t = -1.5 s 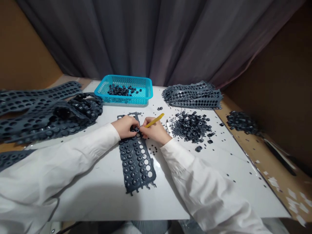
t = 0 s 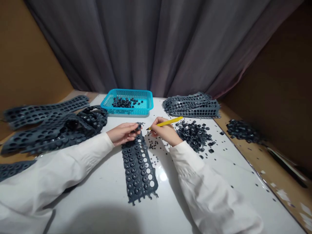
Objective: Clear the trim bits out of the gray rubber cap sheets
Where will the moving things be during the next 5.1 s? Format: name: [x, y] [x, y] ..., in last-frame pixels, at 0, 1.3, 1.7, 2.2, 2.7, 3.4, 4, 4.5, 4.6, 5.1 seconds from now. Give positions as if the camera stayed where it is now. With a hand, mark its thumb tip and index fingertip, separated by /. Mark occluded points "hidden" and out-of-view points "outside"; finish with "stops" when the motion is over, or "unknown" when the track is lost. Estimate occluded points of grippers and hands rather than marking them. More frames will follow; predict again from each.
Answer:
yellow craft knife: [166, 123] [153, 128] [152, 129] [153, 129] [155, 128] [153, 129] [156, 127] [155, 128] stops
left hand: [141, 126]/[140, 132] [139, 138]/[140, 137] [140, 136]/[138, 138] [140, 137]/[139, 138] [139, 138]/[141, 137] [139, 135]/[138, 137] [139, 138]/[140, 137] [139, 138]/[140, 137] [139, 138]/[139, 138] [139, 136]/[137, 139]
right hand: [152, 127]/[154, 127] [144, 136]/[144, 134] [145, 136]/[145, 134] [144, 135]/[145, 134] [144, 135]/[146, 133] [144, 137]/[145, 135] [145, 134]/[146, 133] [143, 135]/[145, 134] stops

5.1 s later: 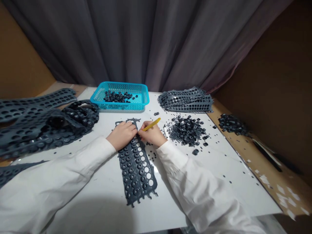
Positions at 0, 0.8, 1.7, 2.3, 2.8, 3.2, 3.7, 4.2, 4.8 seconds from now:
yellow craft knife: [151, 125] [151, 126] [153, 127] [154, 125] [152, 127] [152, 126] [151, 127] [162, 118] [167, 119]
left hand: [135, 133]/[133, 135] [135, 133]/[135, 133] [135, 136]/[135, 135] [135, 136]/[135, 134] [135, 136]/[134, 134] [136, 133]/[133, 135] [133, 123]/[133, 124] [135, 119]/[138, 121] [134, 116]/[137, 117]
right hand: [141, 133]/[142, 131] [141, 133]/[142, 131] [140, 134]/[142, 132] [141, 132]/[143, 131] [139, 133]/[142, 132] [140, 134]/[142, 132] [140, 134]/[141, 132] [145, 119]/[149, 120] [144, 116]/[143, 115]

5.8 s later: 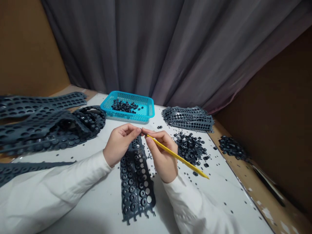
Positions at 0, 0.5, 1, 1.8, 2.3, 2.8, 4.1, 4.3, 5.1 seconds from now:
yellow craft knife: [175, 155] [173, 163] [170, 168] [182, 154] [181, 159] [177, 167] [184, 145] [180, 154] [179, 159]
right hand: [147, 138]/[148, 137] [147, 140]/[147, 140] [147, 142]/[146, 139] [153, 136]/[153, 136] [150, 140]/[150, 139] [149, 142]/[148, 140] [154, 134]/[155, 135] [149, 139]/[150, 138] [148, 140]/[149, 139]

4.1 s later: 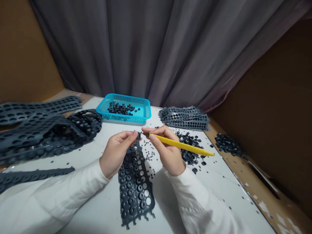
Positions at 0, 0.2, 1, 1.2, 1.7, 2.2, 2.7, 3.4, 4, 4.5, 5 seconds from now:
yellow craft knife: [179, 145] [175, 153] [174, 159] [174, 162] [176, 148] [182, 132] [170, 130] [157, 141] [153, 142] [153, 142] [157, 141]
gray rubber cap sheet: [134, 181] [134, 181] [134, 181] [134, 181] [134, 181] [134, 181] [136, 174] [133, 189] [130, 186] stops
left hand: [138, 132]/[139, 138] [137, 130]/[138, 138] [137, 131]/[136, 140] [138, 131]/[138, 139] [139, 133]/[139, 138] [136, 106]/[132, 104] [139, 230]/[141, 204] [135, 173]/[137, 172] [137, 149]/[137, 149] [138, 146]/[136, 148] [136, 149]/[138, 148]
right hand: [150, 135]/[150, 136] [145, 140]/[145, 139] [144, 141]/[145, 140] [145, 142]/[144, 141] [154, 130]/[153, 131] [161, 126]/[161, 129] [154, 134]/[156, 134] [145, 146]/[145, 147] [142, 147]/[144, 149] [143, 147]/[144, 149] [144, 146]/[145, 146]

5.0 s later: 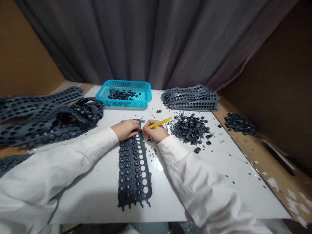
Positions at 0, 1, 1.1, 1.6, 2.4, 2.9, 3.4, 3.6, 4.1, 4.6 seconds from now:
yellow craft knife: [158, 124] [153, 125] [153, 125] [154, 125] [153, 125] [152, 125] [152, 125] [155, 124] [172, 127] [161, 135]
left hand: [138, 133]/[140, 132] [138, 130]/[138, 133] [138, 130]/[138, 133] [137, 129]/[137, 131] [136, 122]/[136, 122] [135, 119]/[135, 120] [132, 113]/[130, 113] [135, 114]/[134, 116] [134, 108]/[137, 117] [134, 109]/[139, 122]
right hand: [145, 129]/[146, 129] [143, 130]/[144, 131] [143, 130]/[144, 131] [144, 130]/[144, 132] [143, 130]/[144, 131] [143, 129]/[143, 130] [143, 129]/[144, 130] [145, 128]/[145, 130] [152, 107]/[147, 107] [138, 120]/[155, 118]

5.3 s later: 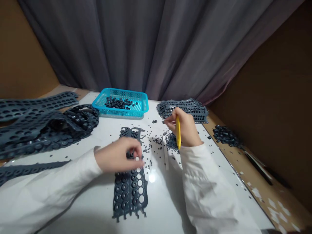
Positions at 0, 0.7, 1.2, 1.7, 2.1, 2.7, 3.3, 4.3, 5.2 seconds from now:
yellow craft knife: [178, 131] [181, 121] [155, 134] [152, 133] [154, 132] [156, 135] [154, 134] [152, 133] [156, 134]
gray rubber cap sheet: [130, 172] [125, 181] [126, 181] [125, 180] [125, 178] stops
left hand: [142, 168]/[140, 163] [132, 184]/[132, 177] [136, 141]/[137, 140] [136, 141]/[138, 142] [137, 140]/[136, 142] [136, 142]/[138, 141] [137, 142]/[137, 141] stops
right hand: [167, 124]/[175, 122] [167, 120]/[164, 125] [147, 135]/[143, 138] [144, 135]/[143, 141] [145, 135]/[143, 141] [147, 135]/[143, 139] [145, 136]/[142, 140] [144, 135]/[143, 141] [147, 135]/[143, 139]

